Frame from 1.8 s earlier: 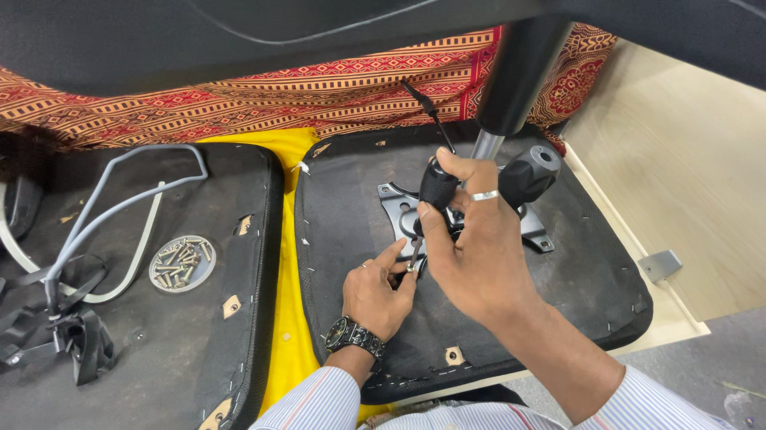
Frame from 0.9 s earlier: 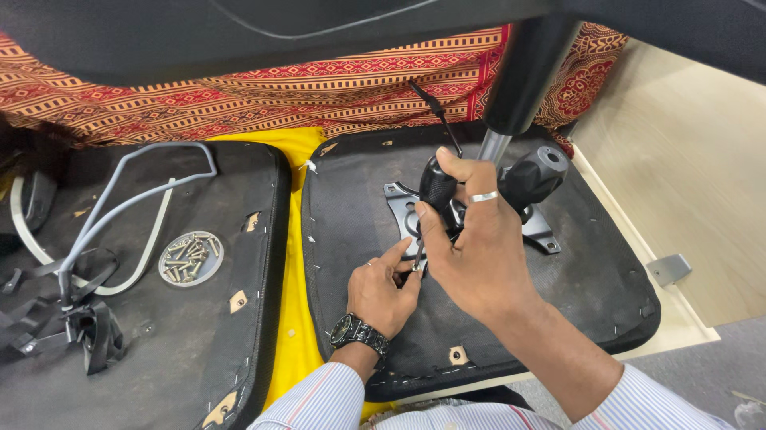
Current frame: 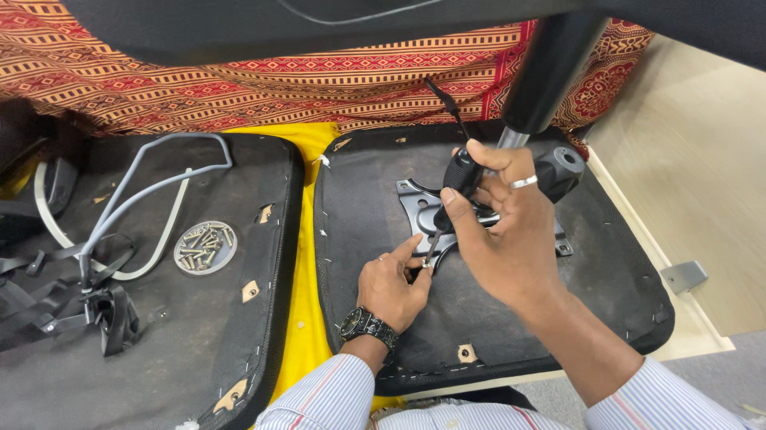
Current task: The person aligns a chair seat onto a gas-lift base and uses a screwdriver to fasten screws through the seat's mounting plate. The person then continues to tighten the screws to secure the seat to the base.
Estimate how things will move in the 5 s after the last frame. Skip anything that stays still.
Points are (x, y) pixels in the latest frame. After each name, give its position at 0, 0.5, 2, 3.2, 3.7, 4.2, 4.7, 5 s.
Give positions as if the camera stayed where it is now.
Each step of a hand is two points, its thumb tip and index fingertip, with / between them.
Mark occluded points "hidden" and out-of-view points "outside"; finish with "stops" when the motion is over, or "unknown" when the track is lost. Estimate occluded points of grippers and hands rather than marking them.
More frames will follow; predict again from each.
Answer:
black-handled screwdriver: (456, 189) (451, 179) (423, 201) (407, 201) (419, 192) (430, 192) stops
right hand: (446, 192)/(472, 151) (445, 187)/(462, 138) (407, 210)/(421, 167) (388, 212)/(399, 162) (402, 201)/(419, 152) (412, 199)/(429, 153) (407, 207)/(423, 161) (409, 203)/(427, 156)

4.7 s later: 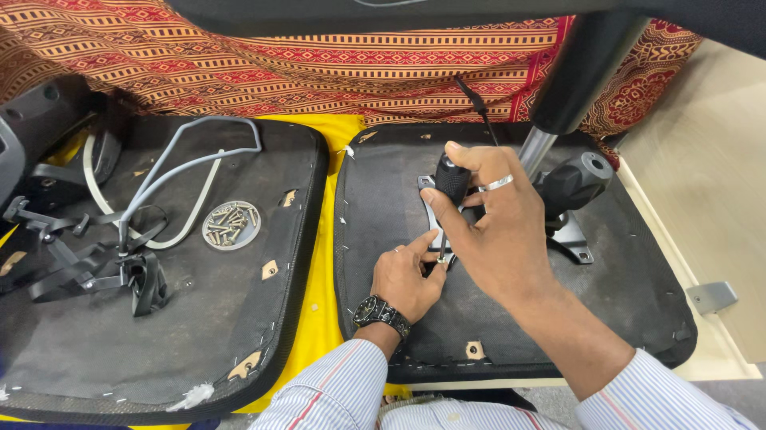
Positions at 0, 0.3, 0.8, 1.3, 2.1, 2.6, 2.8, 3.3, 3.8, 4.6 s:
black-handled screwdriver: (451, 189) (454, 186) (467, 189) (473, 184) (465, 186) (471, 182) (469, 182) (468, 183) (471, 187) (477, 186)
right hand: (433, 197)/(452, 152) (435, 193)/(457, 147) (448, 193)/(480, 152) (460, 193)/(487, 147) (445, 192)/(474, 146) (459, 190)/(481, 144) (458, 193)/(480, 147) (456, 192)/(481, 147) (450, 195)/(484, 151) (468, 195)/(498, 148)

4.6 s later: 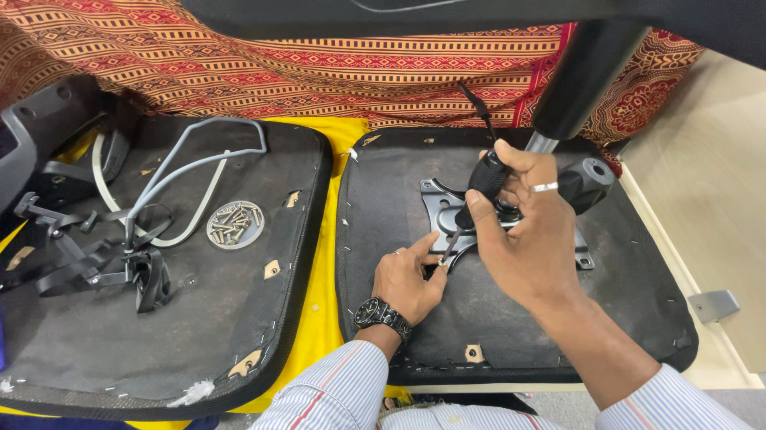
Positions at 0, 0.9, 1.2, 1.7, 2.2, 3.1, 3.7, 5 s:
black-handled screwdriver: (481, 188) (478, 184) (471, 183) (470, 182) (465, 182) (481, 186) (480, 195) (463, 185)
right hand: (472, 197)/(502, 150) (464, 186)/(490, 143) (457, 187)/(479, 146) (459, 189)/(479, 142) (460, 191)/(475, 146) (474, 188)/(507, 145) (464, 199)/(500, 159) (449, 195)/(470, 148)

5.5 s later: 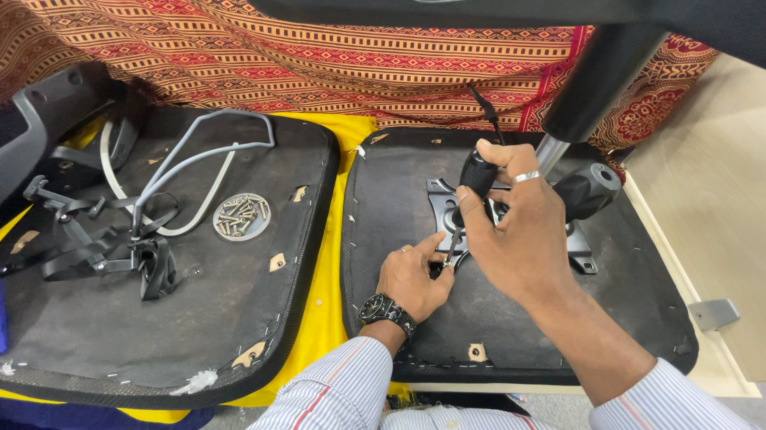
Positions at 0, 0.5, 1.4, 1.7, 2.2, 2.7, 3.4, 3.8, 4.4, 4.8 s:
black-handled screwdriver: (474, 185) (481, 186) (468, 190) (472, 189) (484, 186) (487, 187) (492, 192) (499, 190) (498, 185) (487, 181)
right hand: (462, 192)/(482, 149) (466, 191)/(496, 148) (450, 197)/(474, 154) (456, 193)/(486, 150) (473, 190)/(500, 139) (475, 194)/(508, 143) (474, 192)/(512, 148) (483, 189)/(525, 150) (489, 186)/(524, 145) (480, 182)/(507, 149)

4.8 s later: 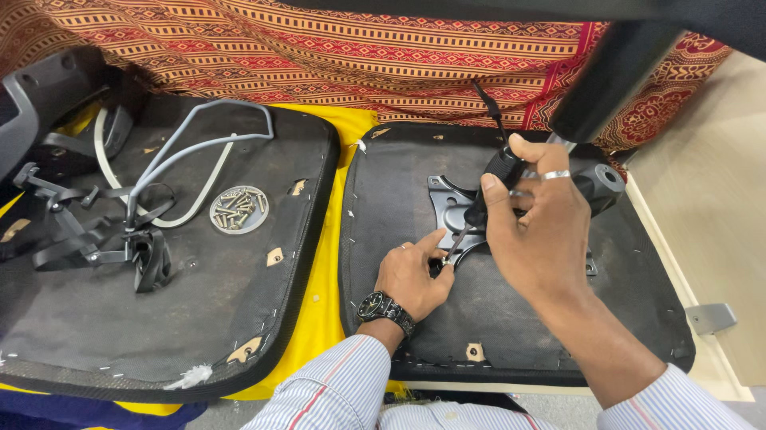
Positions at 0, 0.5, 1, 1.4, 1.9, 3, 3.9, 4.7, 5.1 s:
black-handled screwdriver: (494, 179) (468, 185) (462, 184) (473, 190) (489, 197) (496, 195) (487, 191) (479, 188) (490, 186)
right hand: (488, 181)/(516, 147) (450, 187)/(471, 147) (443, 188)/(463, 147) (457, 194)/(482, 151) (469, 201)/(510, 157) (487, 208)/(518, 162) (472, 190)/(496, 148) (472, 201)/(493, 151) (483, 191)/(510, 145)

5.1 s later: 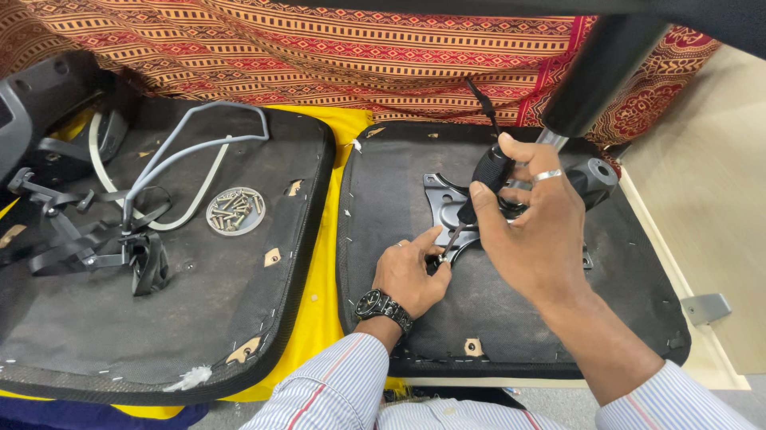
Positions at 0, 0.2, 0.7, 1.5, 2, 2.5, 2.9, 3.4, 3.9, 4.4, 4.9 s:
right hand: (477, 187)/(504, 141) (468, 190)/(497, 144) (467, 196)/(502, 152) (460, 195)/(491, 150) (473, 192)/(505, 150) (475, 187)/(509, 146) (470, 185)/(504, 146) (483, 185)/(513, 141) (471, 185)/(503, 146) (477, 189)/(510, 152) (480, 179)/(513, 139)

